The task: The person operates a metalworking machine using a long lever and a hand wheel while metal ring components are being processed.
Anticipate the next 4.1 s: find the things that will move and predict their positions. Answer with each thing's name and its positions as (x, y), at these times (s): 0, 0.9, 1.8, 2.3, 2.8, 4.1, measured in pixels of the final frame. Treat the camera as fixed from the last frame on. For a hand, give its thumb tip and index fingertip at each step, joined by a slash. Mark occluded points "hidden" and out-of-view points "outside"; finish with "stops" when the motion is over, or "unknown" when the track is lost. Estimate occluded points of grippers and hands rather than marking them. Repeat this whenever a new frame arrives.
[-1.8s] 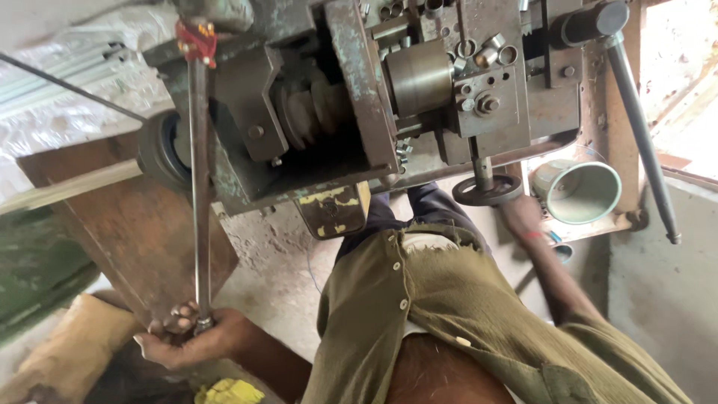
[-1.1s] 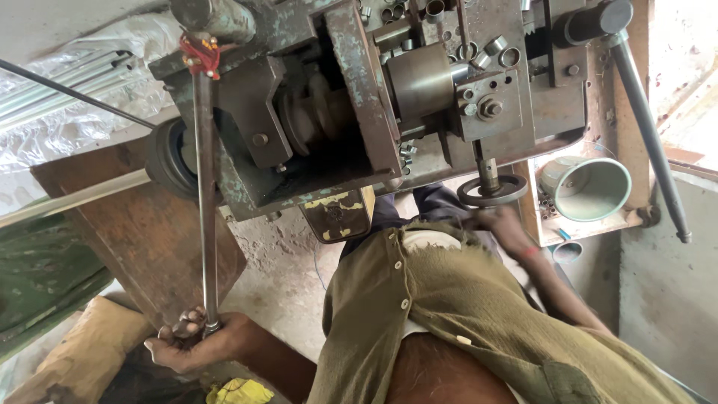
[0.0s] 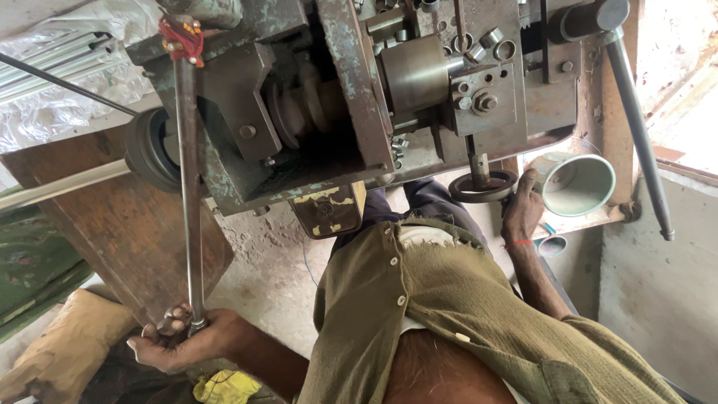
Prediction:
left hand: (161, 326)/(144, 333) (166, 335)/(141, 338) (128, 348)/(150, 329) (128, 346)/(152, 328) (141, 341)/(146, 329) (133, 350)/(143, 331)
right hand: (537, 173)/(504, 199) (455, 199)/(456, 206) (492, 189)/(479, 200) (537, 179)/(504, 205) (451, 194)/(453, 198) (476, 198)/(468, 209)

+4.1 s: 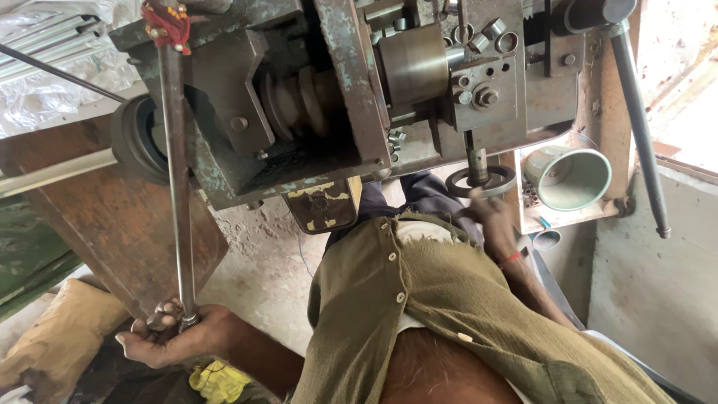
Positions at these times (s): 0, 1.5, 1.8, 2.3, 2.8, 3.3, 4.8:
left hand: (125, 346)/(135, 326) (150, 335)/(138, 329) (119, 345)/(140, 320) (123, 345)/(139, 320) (121, 341)/(143, 319) (140, 341)/(128, 326) (127, 344)/(135, 318)
right hand: (475, 192)/(466, 203) (460, 186)/(457, 187) (456, 191)/(456, 188) (476, 192)/(467, 203) (538, 168)/(504, 196) (443, 182)/(447, 181) (525, 174)/(496, 178)

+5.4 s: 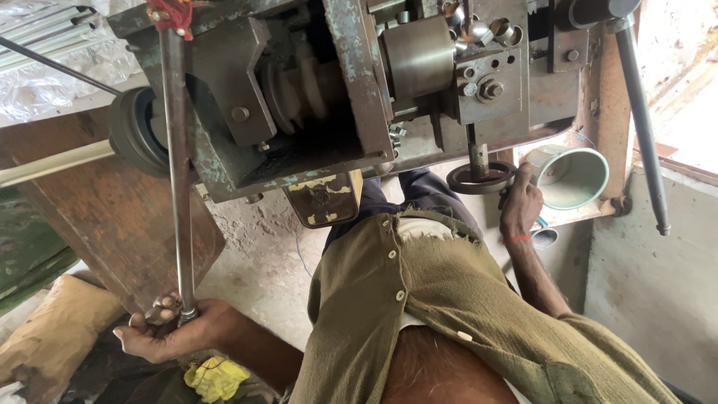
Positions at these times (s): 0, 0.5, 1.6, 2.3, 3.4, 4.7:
left hand: (151, 319)/(121, 326) (121, 340)/(134, 312) (146, 328)/(120, 322) (132, 328)/(133, 316) (145, 320)/(114, 326) (131, 340)/(133, 317)
right hand: (525, 168)/(500, 195) (499, 192)/(487, 201) (497, 181)/(480, 191) (530, 169)/(503, 193) (454, 187)/(453, 183) (532, 168)/(503, 194)

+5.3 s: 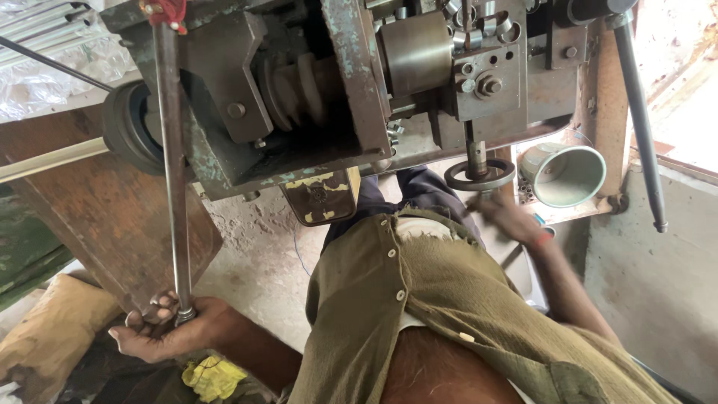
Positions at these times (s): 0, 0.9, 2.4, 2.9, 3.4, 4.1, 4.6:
left hand: (135, 337)/(106, 326) (136, 327)/(106, 323) (116, 331)/(133, 311) (138, 320)/(126, 318) (112, 335)/(134, 310) (120, 332)/(128, 312) (130, 329)/(121, 318)
right hand: (476, 195)/(469, 202) (460, 187)/(457, 190) (467, 198)/(462, 200) (469, 194)/(465, 191) (507, 174)/(486, 188) (524, 166)/(496, 186) (495, 189)/(483, 196)

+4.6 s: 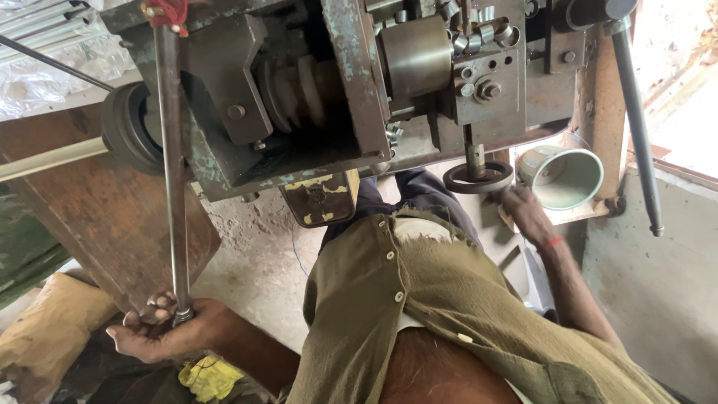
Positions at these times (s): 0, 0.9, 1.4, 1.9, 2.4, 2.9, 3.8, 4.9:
left hand: (130, 332)/(120, 321) (122, 336)/(123, 316) (109, 338)/(134, 316) (114, 342)/(132, 313) (116, 338)/(132, 313) (110, 342)/(133, 314) (107, 339)/(132, 316) (117, 340)/(140, 318)
right hand: (493, 191)/(482, 198) (460, 185)/(459, 177) (532, 166)/(497, 173) (494, 175)/(477, 194) (476, 202)/(469, 208) (452, 196)/(456, 193) (530, 167)/(495, 173) (460, 184)/(459, 184)

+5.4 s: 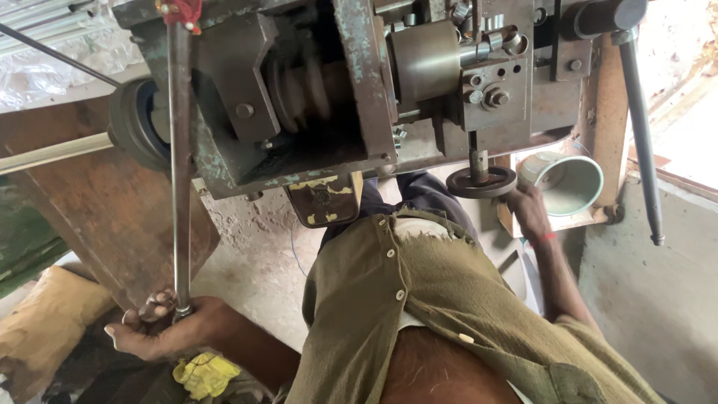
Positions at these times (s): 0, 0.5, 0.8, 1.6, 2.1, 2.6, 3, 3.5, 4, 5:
left hand: (110, 340)/(130, 310) (103, 339)/(130, 317) (106, 337)/(132, 316) (110, 335)/(132, 311) (118, 338)/(132, 314) (107, 336)/(132, 316) (109, 335)/(133, 316) (115, 337)/(137, 314) (140, 319)/(122, 320) (111, 339)/(130, 313)
right hand: (491, 195)/(485, 188) (518, 178)/(492, 176) (528, 173)/(498, 176) (493, 193)/(485, 191) (456, 185)/(454, 185) (457, 195)/(460, 191) (530, 174)/(495, 177) (495, 184)/(479, 201) (481, 207)/(470, 210) (483, 193)/(471, 198)

